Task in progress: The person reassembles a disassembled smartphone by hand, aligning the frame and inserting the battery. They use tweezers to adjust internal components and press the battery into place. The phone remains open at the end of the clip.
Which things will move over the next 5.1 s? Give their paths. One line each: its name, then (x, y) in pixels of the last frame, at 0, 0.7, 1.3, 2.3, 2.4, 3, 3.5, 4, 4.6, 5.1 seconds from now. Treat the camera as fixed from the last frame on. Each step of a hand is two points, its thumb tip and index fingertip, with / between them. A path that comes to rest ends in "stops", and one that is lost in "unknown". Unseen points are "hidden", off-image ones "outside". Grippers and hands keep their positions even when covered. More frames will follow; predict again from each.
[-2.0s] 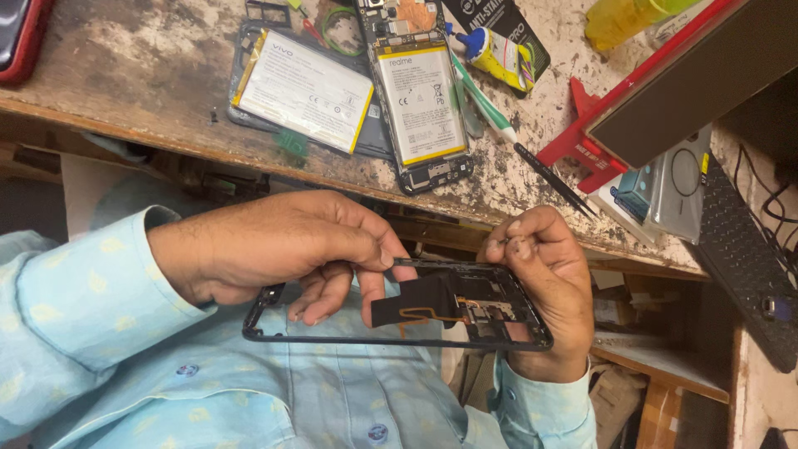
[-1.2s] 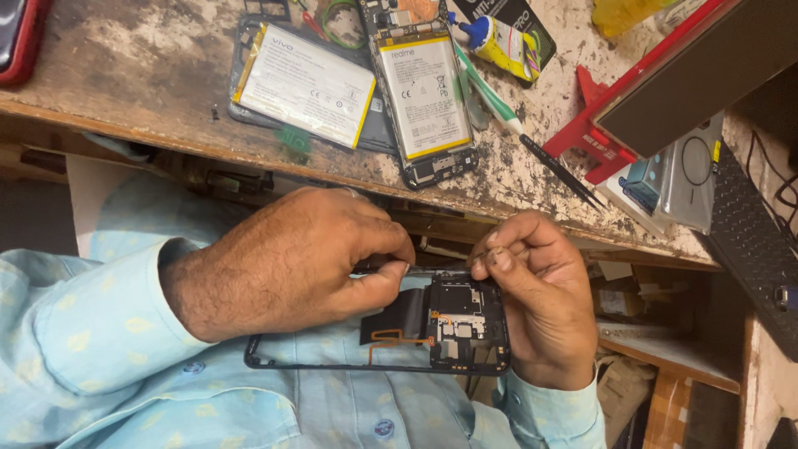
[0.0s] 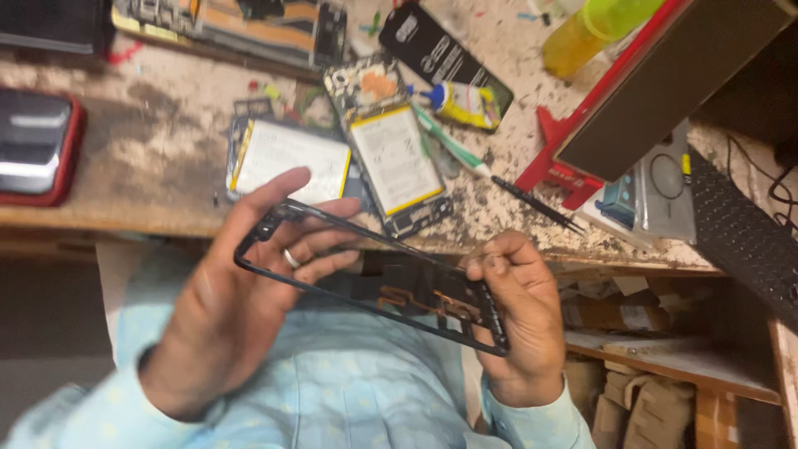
black phone frame: (374, 277) (365, 260) (378, 273) stops
left hand: (212, 269)/(301, 171) (327, 279)/(312, 175) (363, 320)/(317, 194) (368, 319)/(319, 199) (370, 319)/(317, 199) (362, 312)/(313, 199) (363, 312)/(316, 201) (370, 311)/(322, 200) stops
right hand: (493, 259)/(493, 250) (478, 255)/(481, 243) (420, 247)/(422, 233) (413, 248)/(420, 234) (411, 247)/(418, 233) stops

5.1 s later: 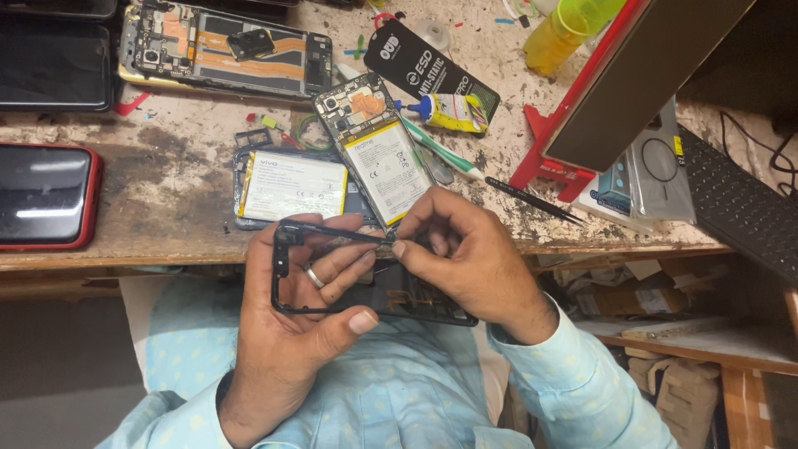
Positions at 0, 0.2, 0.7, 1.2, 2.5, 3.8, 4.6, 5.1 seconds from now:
left hand: (367, 315)/(313, 215) (369, 315)/(313, 215) (372, 313)/(316, 218) (375, 311)/(317, 215) (366, 307)/(320, 221) (355, 291)/(317, 212) (350, 286)/(317, 212) (353, 294)/(317, 212)
right hand: (400, 253)/(408, 241) (398, 254)/(393, 235) (402, 246)/(399, 237) (402, 251)/(396, 234) (389, 253)/(391, 239) (393, 251)/(385, 235) (399, 256)/(387, 243) (389, 252)/(393, 236)

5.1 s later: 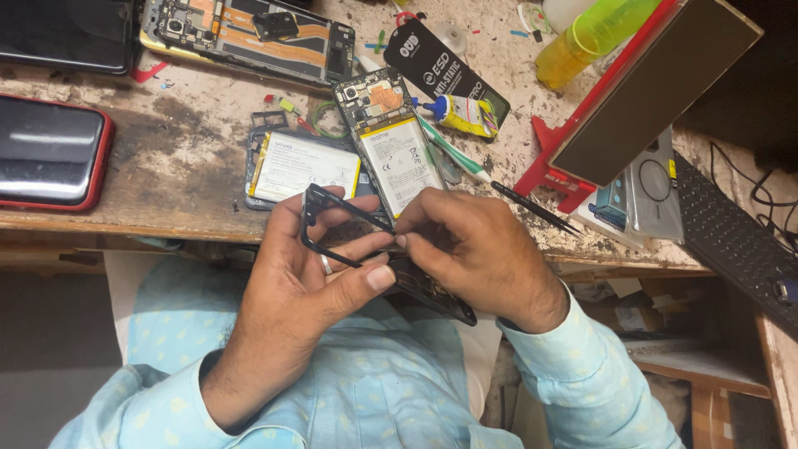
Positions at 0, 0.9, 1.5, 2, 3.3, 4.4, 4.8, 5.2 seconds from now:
black phone frame: (390, 258) (391, 261) (396, 265) (393, 260) (388, 257) (388, 257) (387, 257) (374, 255)
left hand: (373, 278)/(340, 195) (387, 291)/(347, 201) (395, 298)/(354, 206) (380, 290)/(343, 198) (370, 283)/(328, 192) (373, 285)/(329, 197) (369, 282)/(326, 195) (298, 222)/(317, 163)
right hand: (407, 241)/(412, 226) (403, 238)/(404, 226) (406, 241)/(411, 227) (419, 234)/(406, 224) (415, 240)/(412, 227) (415, 242)/(408, 226) (411, 241)/(403, 224) (420, 231)/(416, 212)

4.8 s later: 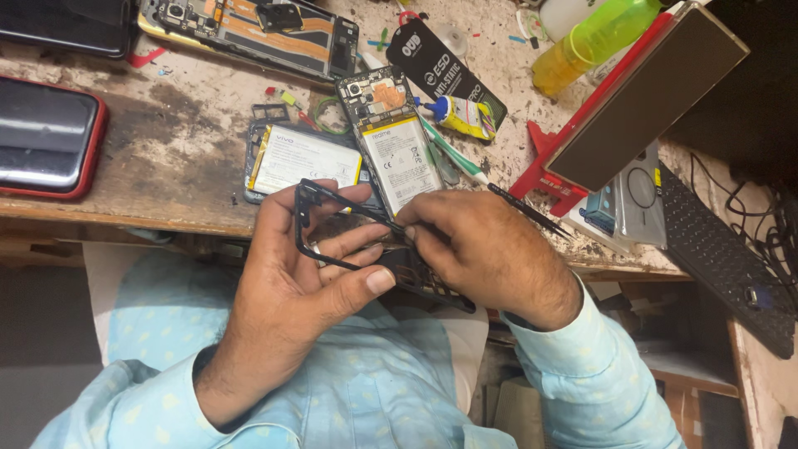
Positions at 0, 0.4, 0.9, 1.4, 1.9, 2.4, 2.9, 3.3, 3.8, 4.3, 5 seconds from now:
black phone frame: (389, 252) (376, 250) (379, 263) (376, 257) (387, 254) (388, 253) (389, 251) (389, 251) (388, 250) (378, 236) (467, 254)
left hand: (373, 277)/(330, 189) (309, 213)/(326, 155) (377, 224)/(360, 209) (385, 215)/(363, 204) (395, 214)/(363, 209) (403, 214)/(361, 213) (401, 210)/(363, 208) (402, 210)/(363, 207) (402, 210)/(364, 207) (405, 187)/(373, 191) (460, 194)/(440, 210)
right hand: (413, 237)/(405, 220) (423, 226)/(419, 208) (419, 226)/(411, 207) (418, 220)/(409, 198) (409, 214)/(403, 201) (416, 213)/(405, 198) (419, 213)/(408, 195) (418, 208)/(407, 196) (417, 207)/(409, 194) (460, 185)/(434, 170) (523, 225)/(482, 170)

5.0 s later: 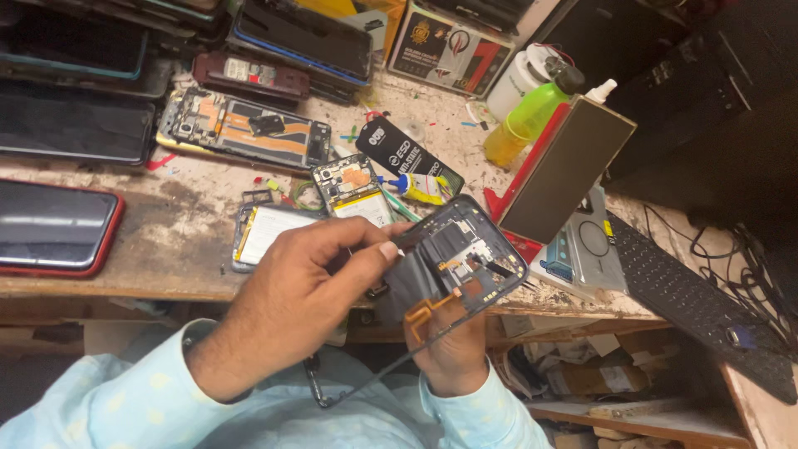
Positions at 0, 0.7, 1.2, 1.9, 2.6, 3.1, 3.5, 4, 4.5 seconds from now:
black phone frame: (409, 299) (399, 255) (402, 265) (396, 270) (384, 277) (398, 315) (385, 315) (393, 319) (395, 324)
left hand: (391, 251)/(384, 266) (370, 236)/(367, 233) (381, 259)/(377, 247) (381, 265)/(381, 241) (358, 243)/(370, 250) (372, 283)/(385, 280) (350, 284)/(359, 282) (351, 291)/(362, 288) (354, 299)/(360, 290)
right hand: (449, 272)/(420, 233) (488, 431)/(468, 439) (479, 396)/(421, 397) (464, 416)/(405, 402) (613, 341)/(610, 317) (371, 324)/(379, 253) (381, 295)/(346, 246) (375, 285)/(359, 260) (369, 289)/(362, 270)

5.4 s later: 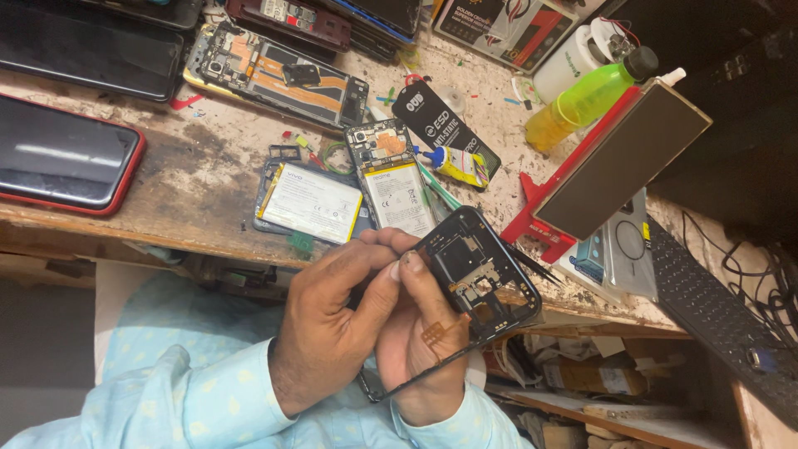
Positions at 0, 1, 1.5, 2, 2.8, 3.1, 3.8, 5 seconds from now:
black phone frame: (430, 306) (427, 308) (427, 309) (424, 308) (422, 306) (422, 288) (415, 249) (419, 242)
left hand: (395, 271)/(399, 260) (392, 276)/(398, 267) (392, 277)/(396, 266) (392, 278)/(392, 267) (391, 274)/(394, 265) (392, 255)/(401, 243) (415, 240)/(440, 202) (437, 246)/(431, 227)
right hand: (413, 263)/(395, 238) (408, 264)/(401, 239) (407, 269)/(402, 246) (406, 271)/(400, 247) (405, 265)/(392, 239) (422, 289)/(431, 237) (511, 273)/(524, 262) (501, 278)/(510, 270)

